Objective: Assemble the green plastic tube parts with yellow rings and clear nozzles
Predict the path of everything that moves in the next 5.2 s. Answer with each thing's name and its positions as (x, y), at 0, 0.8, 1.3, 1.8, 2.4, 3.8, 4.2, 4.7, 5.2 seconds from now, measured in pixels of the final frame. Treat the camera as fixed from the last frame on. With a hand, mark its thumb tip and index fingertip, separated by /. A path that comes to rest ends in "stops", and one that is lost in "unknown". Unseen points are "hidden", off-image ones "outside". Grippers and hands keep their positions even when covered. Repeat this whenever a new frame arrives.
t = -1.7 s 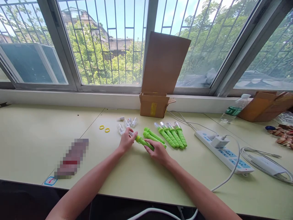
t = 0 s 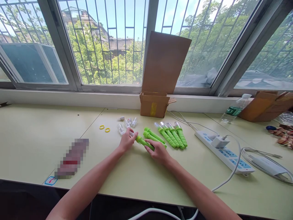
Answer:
small clear nozzle: (132, 134) (133, 134) (134, 134) (134, 133) (137, 130) (136, 130) (135, 132) hidden hidden
clear plastic cap: (120, 129) (120, 129) (120, 129) (120, 129) (121, 128) (123, 124) (132, 130) (135, 138) (134, 138)
left hand: (138, 133)/(134, 134) (134, 130)/(134, 134) (135, 130)/(135, 133) (137, 131)/(135, 130) (129, 133)/(127, 129) (120, 123)/(121, 121) (128, 126)/(130, 126) (133, 128)/(130, 135) (132, 128)/(130, 135)
right hand: (146, 147)/(143, 141) (148, 144)/(144, 142) (148, 143)/(149, 149) (145, 147)/(145, 142) (146, 144)/(147, 141) (146, 144)/(146, 139) (146, 144)/(145, 139) (146, 147)/(147, 144) (146, 147)/(148, 143)

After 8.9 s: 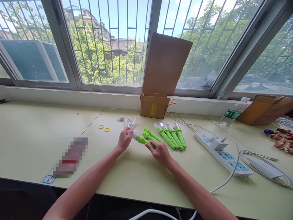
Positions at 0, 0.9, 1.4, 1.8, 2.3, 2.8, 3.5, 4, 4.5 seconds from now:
green plastic tube with yellow ring: (147, 142) (145, 143) (147, 143) (146, 142) (145, 145) (145, 149) (145, 144) stops
clear plastic cap: (135, 136) (133, 138) (135, 137) (135, 137) (133, 139) (134, 141) stops
left hand: (134, 129)/(133, 133) (132, 132)/(130, 136) (134, 130)/(132, 136) (134, 130)/(132, 137) (131, 130)/(125, 138) (132, 130)/(126, 139) (136, 132)/(130, 142) (133, 132)/(129, 143) (134, 134)/(131, 141)
right hand: (146, 145)/(146, 146) (144, 147)/(145, 147) (145, 145)/(145, 146) (148, 145)/(146, 140) (144, 148)/(143, 144) (145, 148)/(146, 155) (147, 147)/(145, 142) (144, 151)/(142, 145) (144, 149)/(142, 144)

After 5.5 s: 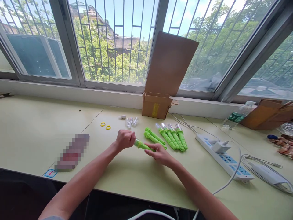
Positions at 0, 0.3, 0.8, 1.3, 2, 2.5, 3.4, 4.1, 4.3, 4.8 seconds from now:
green plastic tube with yellow ring: (145, 147) (146, 148) (145, 145) (146, 144) (162, 135) (163, 135) (164, 135) (167, 138) stops
clear plastic cap: (136, 142) (137, 144) (136, 140) (137, 139) (151, 125) (152, 129) stops
left hand: (134, 134)/(131, 141) (135, 136)/(131, 141) (134, 131)/(130, 140) (135, 133)/(132, 138) (136, 134)/(136, 131) (137, 137)/(137, 135) (137, 138)/(137, 136) (138, 139)/(137, 139) stops
right hand: (145, 151)/(140, 145) (145, 151)/(140, 147) (145, 149)/(143, 142) (146, 149)/(143, 141) (164, 139)/(164, 133) (164, 140)/(163, 138) (164, 141)/(162, 139) (148, 151)/(145, 151) stops

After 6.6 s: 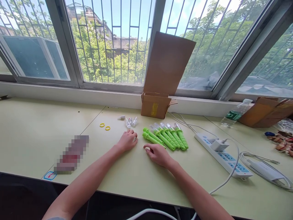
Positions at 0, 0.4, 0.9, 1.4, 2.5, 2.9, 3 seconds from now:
green plastic tube: (152, 140) (152, 140) (152, 140) (151, 140) (148, 145) stops
yellow ring: (108, 128) (108, 128) (108, 128) (108, 128) (128, 133) (138, 135) (138, 136)
left hand: (137, 139)/(137, 138) (137, 140)/(137, 139) (134, 136)/(134, 135) (127, 132)/(121, 130) (129, 132)/(133, 131) (137, 136)/(141, 134) (136, 136)/(140, 134)
right hand: (148, 150)/(144, 150) (148, 150)/(144, 149) (152, 142)/(150, 139) (151, 143)/(149, 140) (149, 148)/(146, 142) stops

